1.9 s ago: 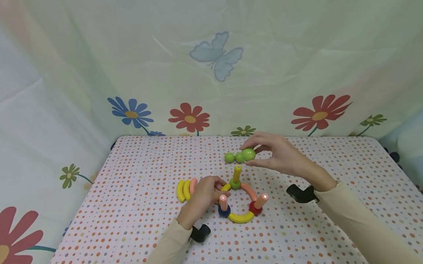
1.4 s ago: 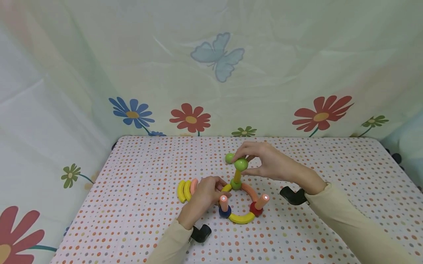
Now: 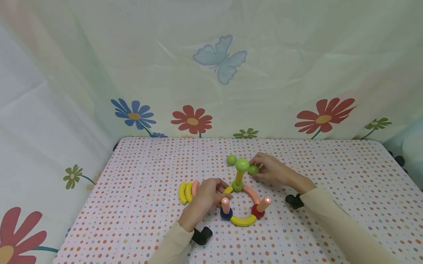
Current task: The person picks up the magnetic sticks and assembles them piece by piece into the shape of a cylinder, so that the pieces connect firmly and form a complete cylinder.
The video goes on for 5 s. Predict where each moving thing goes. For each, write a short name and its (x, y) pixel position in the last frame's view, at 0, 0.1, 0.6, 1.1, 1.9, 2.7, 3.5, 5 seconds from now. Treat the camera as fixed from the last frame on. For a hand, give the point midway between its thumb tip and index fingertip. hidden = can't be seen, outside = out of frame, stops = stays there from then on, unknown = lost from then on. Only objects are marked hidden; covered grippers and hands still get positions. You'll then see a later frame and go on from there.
green magnetic ball: (253, 170) (257, 172) (273, 179) (277, 171) (272, 196) stops
green magnetic ball: (231, 160) (231, 160) (231, 160) (231, 160) (231, 160) (231, 160) (231, 160) (217, 181)
left hand: (239, 194) (239, 194) (239, 194) (240, 194) (239, 194) (239, 194) (238, 163) (231, 187)
right hand: (260, 172) (262, 174) (277, 181) (283, 178) (275, 206) (281, 197) (262, 212) (262, 211)

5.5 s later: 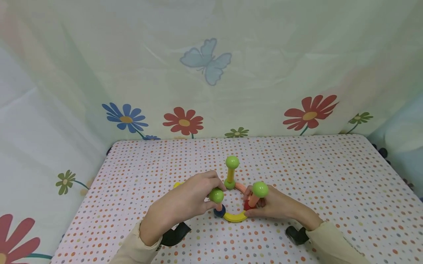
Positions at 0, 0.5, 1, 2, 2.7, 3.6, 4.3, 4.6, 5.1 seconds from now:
pink curved magnetic stick: hidden hidden (190, 189) (202, 183) (216, 170) (221, 165) (218, 171) stops
left hand: (232, 201) (225, 194) (203, 183) (216, 180) (229, 169) (228, 168) (222, 167) (223, 197) (236, 209)
right hand: (254, 210) (254, 208) (254, 209) (261, 161) (240, 166) (222, 200) (249, 175) (276, 170) (242, 184)

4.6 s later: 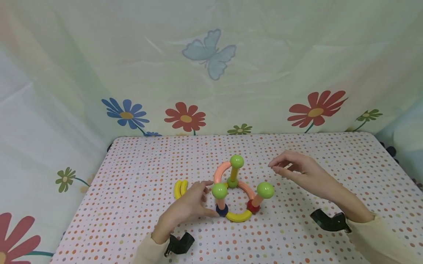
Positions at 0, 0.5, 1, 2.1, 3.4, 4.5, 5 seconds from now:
green magnetic ball: (237, 161) (237, 161) (255, 166) (260, 191) stops
green magnetic ball: (266, 190) (265, 190) (255, 205) (217, 192) stops
green magnetic ball: (219, 191) (220, 190) (220, 173) (238, 161) stops
pink curved magnetic stick: (220, 170) (221, 170) (236, 161) (256, 172) stops
yellow curved magnetic stick: (184, 188) (184, 188) (184, 188) (184, 188) (197, 181) (219, 169) (219, 167)
left hand: (225, 196) (239, 209) (234, 197) (235, 177) (209, 181) (233, 163) (231, 163)
right hand: (280, 170) (245, 183) (252, 187) (273, 164) (246, 165) (242, 160) (225, 200)

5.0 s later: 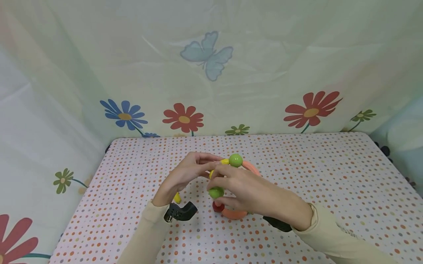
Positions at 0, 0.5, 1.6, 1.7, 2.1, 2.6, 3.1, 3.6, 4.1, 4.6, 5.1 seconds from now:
green magnetic ball: (258, 191) (258, 191) (258, 191) (258, 191) (254, 196) (231, 200) (217, 187) stops
green magnetic ball: (216, 191) (216, 188) (217, 187) (217, 187) (215, 182) (224, 162) (233, 158) stops
green magnetic ball: (236, 160) (236, 160) (236, 160) (236, 160) (242, 162) (259, 176) (256, 186) stops
pink curved magnetic stick: (252, 168) (252, 168) (252, 168) (252, 168) (257, 176) (252, 198) (237, 198) stops
yellow curved magnetic stick: (217, 166) (222, 162) (218, 168) (218, 168) (224, 164) (244, 162) (250, 166) stops
yellow curved magnetic stick: (177, 198) (177, 198) (177, 198) (177, 198) (177, 198) (177, 198) (177, 198) (178, 192) (179, 187) (188, 179) hidden
left hand: (229, 163) (229, 164) (234, 203) (234, 204) (231, 200) (234, 184) (238, 177) (203, 178) (188, 187) (201, 177) unknown
right hand: (223, 199) (223, 194) (245, 176) (239, 179) (244, 184) (255, 197) (261, 196) (251, 156) (240, 161) (240, 161) unknown

